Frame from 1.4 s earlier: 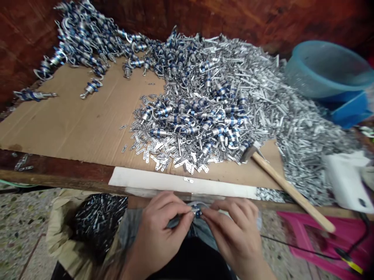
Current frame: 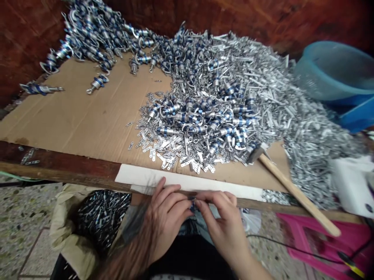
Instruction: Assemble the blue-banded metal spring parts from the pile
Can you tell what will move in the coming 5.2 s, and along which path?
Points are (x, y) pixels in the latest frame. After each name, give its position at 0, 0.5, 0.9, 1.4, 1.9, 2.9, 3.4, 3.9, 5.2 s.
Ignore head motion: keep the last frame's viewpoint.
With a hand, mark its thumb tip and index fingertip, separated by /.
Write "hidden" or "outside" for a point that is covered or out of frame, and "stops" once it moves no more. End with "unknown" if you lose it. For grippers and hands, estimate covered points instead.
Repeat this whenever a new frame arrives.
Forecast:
wooden-handled hammer: (288, 185) (290, 187) (298, 190) (250, 240) (283, 188) (279, 190) stops
blue-banded metal spring part: (193, 206) (199, 205) (198, 205) (195, 204) (199, 208) (193, 208) (194, 215) (191, 218) (194, 203)
left hand: (191, 205)/(193, 205) (192, 207)/(195, 203) (192, 207)/(196, 204) (191, 206)/(190, 204) (193, 211)/(200, 211) (185, 209)/(190, 208) (188, 213)/(194, 217) (186, 213)/(189, 216) (190, 206)/(194, 203)
right hand: (200, 200)/(197, 201) (245, 166)/(254, 161) (275, 166)/(276, 160) (223, 219)/(208, 203) (254, 161)/(258, 151) (202, 216)/(202, 201) (204, 212)/(196, 213) (200, 212)/(196, 217) (197, 171)/(192, 170)

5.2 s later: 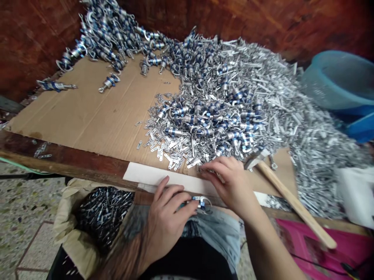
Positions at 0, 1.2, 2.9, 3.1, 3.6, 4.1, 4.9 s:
blue-banded metal spring part: (200, 205) (197, 207) (101, 216) hidden hidden hidden hidden
blue-banded metal spring part: hidden hidden hidden hidden hidden (186, 202) (201, 207)
left hand: (196, 207)/(200, 205) (192, 207)/(197, 206) (110, 215)/(108, 213) (135, 179)/(136, 177) (174, 143)/(185, 135) (180, 204)/(186, 203) (193, 208)/(199, 208)
right hand: (204, 174)/(198, 172) (220, 209)/(202, 199) (261, 167)/(265, 159) (266, 168)/(271, 159) (230, 182)/(227, 177) (203, 170)/(201, 172) (214, 212)/(209, 209)

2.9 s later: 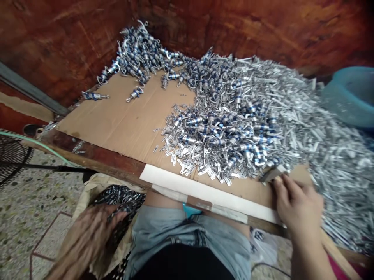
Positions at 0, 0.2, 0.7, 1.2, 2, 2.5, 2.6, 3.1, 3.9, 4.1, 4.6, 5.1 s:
wooden-handled hammer: (304, 218) (310, 219) (312, 222) (312, 222) (312, 222) (312, 222) (312, 222) (312, 222) (312, 222) (309, 221) (272, 259) (310, 225)
blue-banded metal spring part: hidden hidden hidden (197, 207) (212, 214) (212, 220) (212, 222) (210, 214) stops
left hand: (126, 210)/(124, 208) (152, 179)/(152, 178) (190, 149)/(200, 143) (192, 208)/(197, 208) (204, 213)/(210, 214) (208, 218)/(213, 218) (209, 222)/(213, 214) (206, 216)/(212, 207) (207, 215)/(208, 215) (206, 215)/(207, 216) (206, 214)/(207, 216) (211, 217)/(214, 218)
right hand: (277, 182)/(282, 175) (284, 183)/(289, 175) (243, 193)/(239, 188) (215, 178)/(212, 180) (225, 221)/(220, 217) (220, 216)/(215, 220) (218, 213)/(214, 218) (215, 176)/(216, 178) (239, 189)/(235, 187) (275, 180)/(283, 178) (237, 231)/(230, 215) (277, 185)/(279, 172)

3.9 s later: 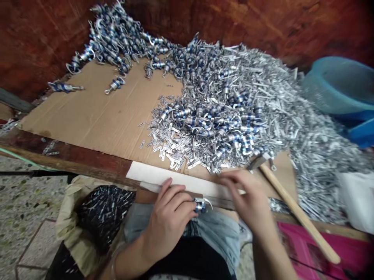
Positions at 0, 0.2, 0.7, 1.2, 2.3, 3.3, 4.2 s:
wooden-handled hammer: (289, 203) (288, 201) (257, 241) (289, 205) (285, 195) stops
blue-banded metal spring part: (200, 205) (200, 205) (200, 206) (201, 207) (201, 209) (204, 212) (205, 215)
left hand: (197, 207)/(198, 207) (197, 206)/(198, 207) (197, 206)/(197, 208) (201, 208)/(204, 209) (198, 212)/(205, 212) (200, 213)/(207, 208) (202, 217)/(205, 207)
right hand: (227, 179)/(224, 177) (259, 167)/(267, 164) (226, 219)/(218, 204) (261, 171)/(263, 159) (237, 170)/(235, 168) (209, 216)/(206, 215) (208, 208)/(207, 213)

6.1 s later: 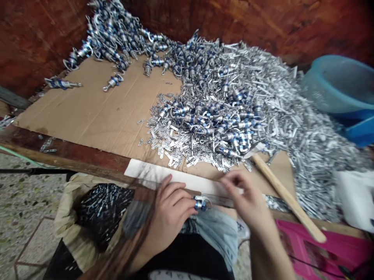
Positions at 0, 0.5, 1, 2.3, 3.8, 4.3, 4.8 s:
wooden-handled hammer: (282, 192) (265, 228) (252, 244) (276, 204) stops
blue-banded metal spring part: (200, 204) (199, 204) (198, 204) (193, 200) (196, 204) stops
left hand: (197, 205)/(197, 206) (198, 206)/(197, 206) (196, 204)/(198, 206) (191, 204)/(196, 196) (190, 204)/(197, 196) (191, 203)/(192, 201) (192, 204)/(191, 205)
right hand: (227, 177)/(228, 179) (243, 203)/(236, 190) (227, 224)/(217, 219) (202, 208)/(197, 208) (198, 169)/(195, 171) (200, 187)/(197, 192) (234, 169)/(241, 166)

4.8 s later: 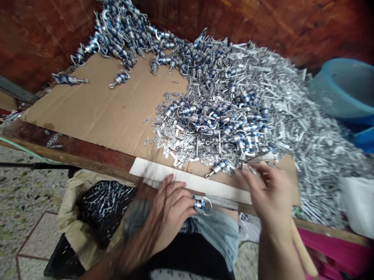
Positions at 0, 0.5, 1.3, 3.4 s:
wooden-handled hammer: (283, 210) (266, 242) (285, 213) (339, 240)
left hand: (196, 206)/(195, 206) (196, 205)/(195, 206) (192, 211)/(189, 207) (223, 198)/(229, 185)
right hand: (239, 171)/(245, 168) (244, 216)/(237, 202) (265, 184)/(261, 176) (280, 215)/(286, 206)

